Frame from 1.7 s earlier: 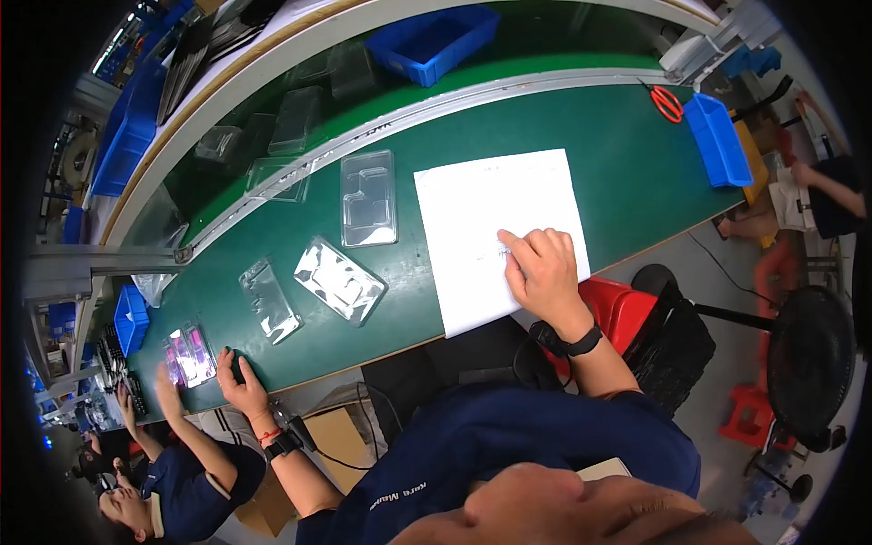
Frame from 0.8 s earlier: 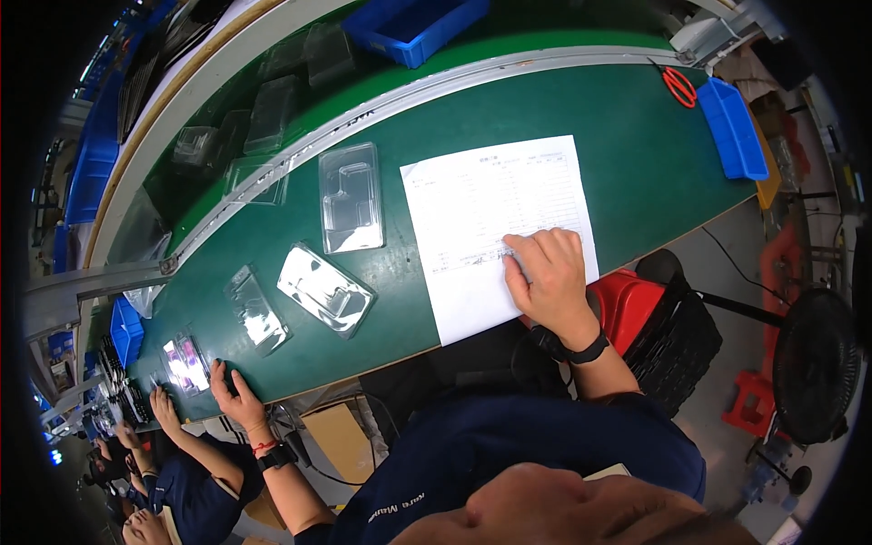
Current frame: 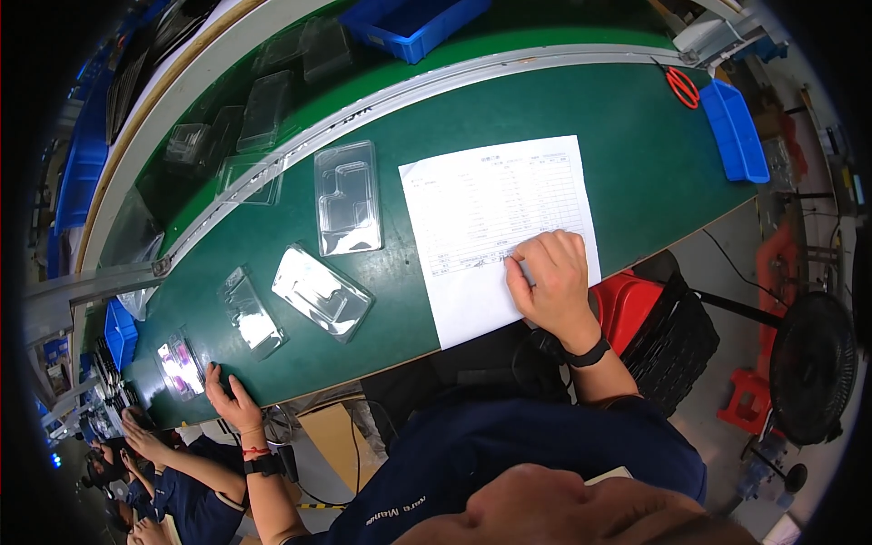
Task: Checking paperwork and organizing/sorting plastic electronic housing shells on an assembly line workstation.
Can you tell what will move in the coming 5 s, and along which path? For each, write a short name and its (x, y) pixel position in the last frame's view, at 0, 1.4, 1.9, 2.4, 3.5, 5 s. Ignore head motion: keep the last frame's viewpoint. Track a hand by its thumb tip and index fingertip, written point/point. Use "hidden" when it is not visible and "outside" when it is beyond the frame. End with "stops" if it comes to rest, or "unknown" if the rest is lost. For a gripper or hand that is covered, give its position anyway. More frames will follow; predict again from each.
clear plastic shell: (251, 312) (251, 312) (251, 312) (251, 312) (251, 312) (327, 317)
right hand: (517, 261)/(523, 262) (516, 261)/(524, 262) (518, 261)/(524, 262) (517, 260)/(525, 262) (534, 212)/(539, 190) (504, 268)/(513, 219)

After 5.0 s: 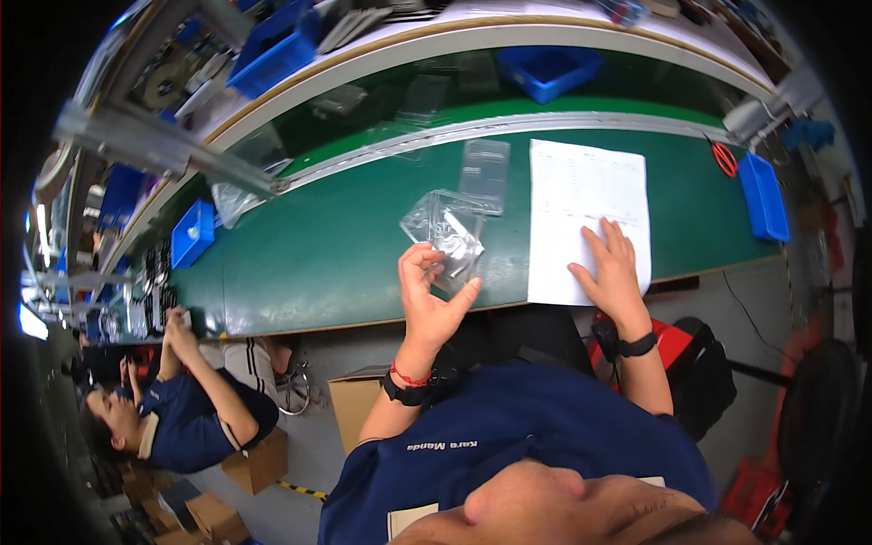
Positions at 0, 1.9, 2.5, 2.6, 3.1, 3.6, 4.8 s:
white printed paper sheet: (589, 222) hidden (594, 197) (592, 205) (593, 205) (576, 195) (523, 173)
clear plastic shell: (452, 245) (557, 263) (553, 263) (553, 264) (548, 260) (378, 232) (368, 171)
left hand: (476, 282)/(435, 251) (544, 313)/(532, 251) (543, 311)/(526, 257) (544, 311)/(526, 257) (536, 303)/(521, 252) (423, 261)/(364, 224) (367, 181)/(363, 181)

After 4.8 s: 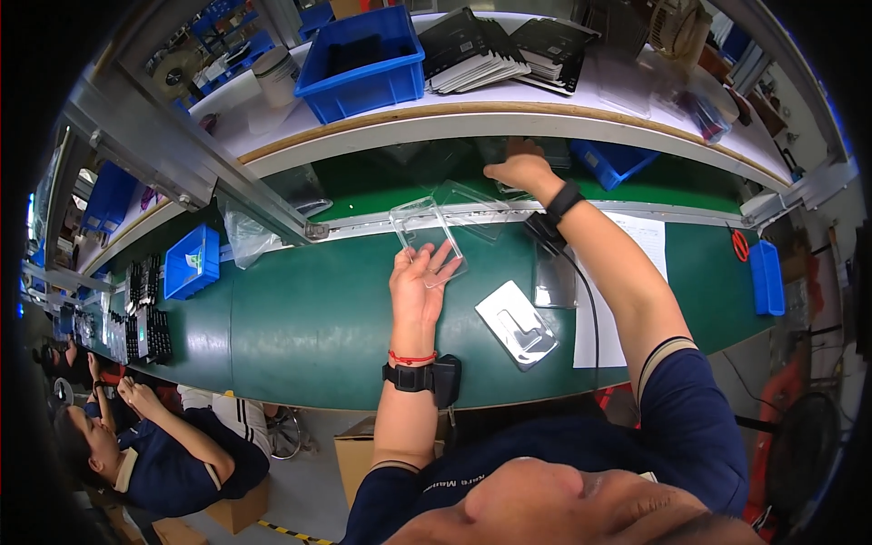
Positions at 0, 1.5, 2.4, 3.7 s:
clear plastic shell: (428, 238) (443, 249) (437, 243) (435, 235)
clear plastic shell: hidden hidden (497, 217) (451, 238)
left hand: (423, 249)/(416, 247) (439, 250)/(443, 236) (432, 242)/(430, 229) (441, 236)/(436, 220)
right hand: (487, 176)/(513, 143) (516, 145)/(522, 115) (522, 252)/(521, 197) (458, 285)/(481, 213)

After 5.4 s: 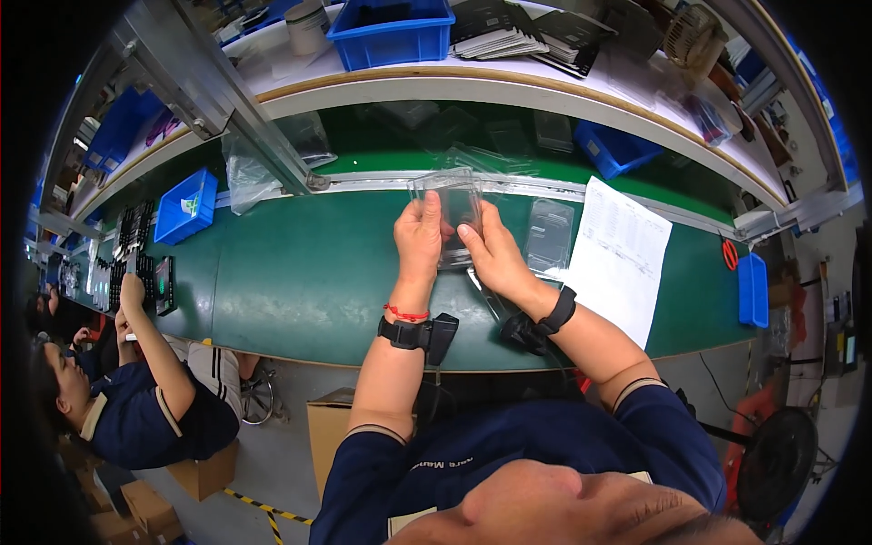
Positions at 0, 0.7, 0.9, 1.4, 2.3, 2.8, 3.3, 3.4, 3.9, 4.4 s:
white printed paper sheet: (617, 259) (617, 259) (617, 259) (617, 259) (617, 259) (617, 259) (617, 259) (625, 256) (642, 266) (635, 265)
clear plastic shell: (447, 218) (453, 218) (459, 215) (445, 211) (400, 229) stops
shiny clear plastic shell: (490, 296) (490, 296) (490, 296) (490, 296) (490, 296) (490, 296) (490, 296) (490, 296) (490, 296) (458, 308)
clear molded plastic shell: (549, 237) (549, 237) (549, 237) (549, 237) (549, 237) (549, 237) (549, 237) (549, 237) (549, 237) (537, 274)
clear plastic shell: (450, 218) (456, 219) (461, 215) (446, 211) (535, 218) (541, 226) (540, 241) stops
left hand: (430, 194)/(441, 207) (443, 196)/(443, 200) (459, 205)/(450, 197) (444, 201)/(432, 193) (395, 218)/(353, 197) (394, 213)/(361, 189) (393, 203)/(371, 186) (395, 202)/(375, 185) (497, 294)/(494, 271) (452, 331)/(457, 307)
right hand: (463, 231)/(479, 194) (464, 239)/(485, 191) (468, 238)/(486, 188) (460, 240)/(469, 203) (528, 258)/(537, 217) (534, 263)/(538, 238) (568, 274)/(574, 252) (574, 289)/(583, 267) (598, 286)/(603, 264) (554, 292)/(543, 269)

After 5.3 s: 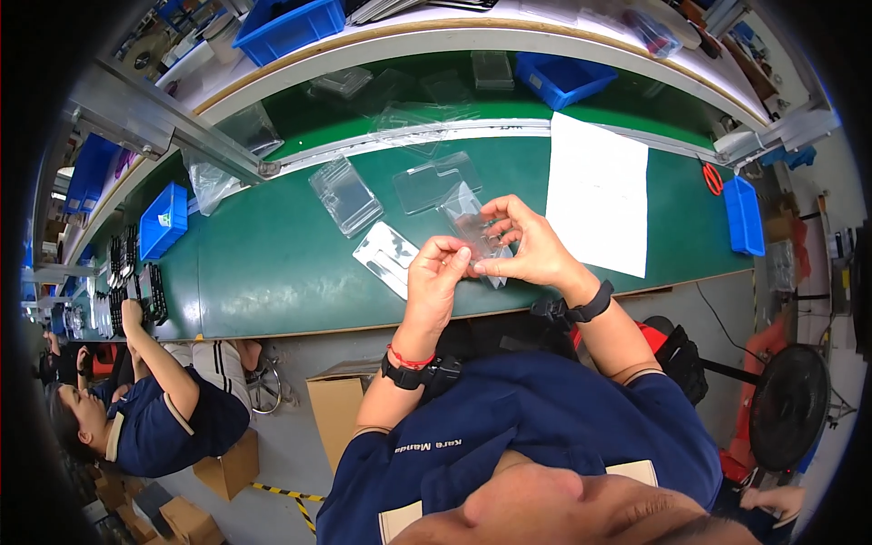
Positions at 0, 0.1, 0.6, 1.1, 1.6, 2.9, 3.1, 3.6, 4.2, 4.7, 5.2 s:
clear plastic shell: (346, 196) (346, 196) (346, 196) (346, 196) (346, 196) (346, 196) (346, 196) (346, 196) (351, 192) (353, 179) (497, 175)
clear molded plastic shell: (476, 233) (475, 235) (476, 241) (476, 269) (409, 293) (427, 285) (428, 273) (396, 264) hidden hidden hidden
clear plastic shell: (436, 183) (436, 183) (436, 183) (436, 183) (430, 183) (458, 239) (433, 264) (386, 268) hidden hidden hidden
left hand: (462, 250)/(464, 246) (462, 251)/(464, 252) (458, 248)/(463, 248) (494, 274)/(484, 233) (404, 288)/(421, 251) (429, 273)/(427, 236) (425, 265)/(432, 225) (394, 258)/(399, 211) (340, 189)/(341, 192) (326, 169)/(338, 165) (494, 165)/(484, 158)
right hand: (479, 270)/(485, 212) (478, 271)/(485, 214) (488, 262)/(488, 216) (485, 306)/(484, 242) (429, 222)/(427, 189) (475, 242)/(463, 200) (458, 274)/(445, 230) (414, 262)/(410, 217) (354, 181)/(369, 171) (356, 172)/(363, 158) (511, 177)/(523, 144)

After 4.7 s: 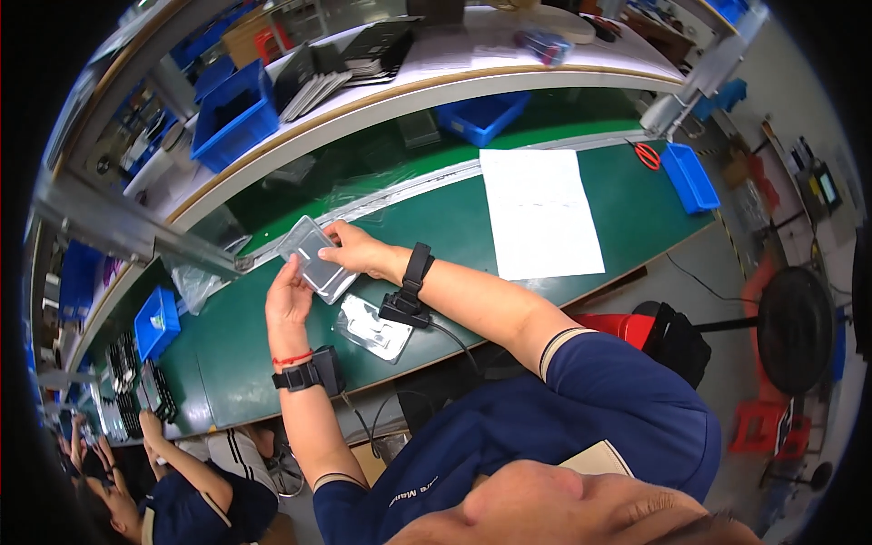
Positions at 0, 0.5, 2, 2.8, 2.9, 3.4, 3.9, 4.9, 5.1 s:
clear plastic shell: (317, 258) (440, 222) (546, 191) stops
shiny clear plastic shell: (373, 327) (373, 327) (346, 321) (333, 327) stops
clear plastic shell: (418, 129) (418, 129) (418, 129) (393, 178) (391, 214) (408, 284) (414, 287) (426, 298) (425, 305)
left hand: (291, 254)/(301, 248) (435, 214)/(426, 210) (403, 329)/(384, 311) (385, 334)/(358, 323) (387, 328)/(363, 314) (395, 307)/(396, 299) (396, 306)/(398, 305) (396, 312)/(399, 313) (393, 321)/(394, 320)
right hand: (318, 251)/(322, 236) (453, 221)/(457, 187) (413, 158)/(428, 137) (412, 212)/(411, 160) (416, 246)/(409, 189) (435, 320)/(422, 265) (432, 324)/(432, 266) (526, 233)/(557, 183) (539, 236)/(562, 189)

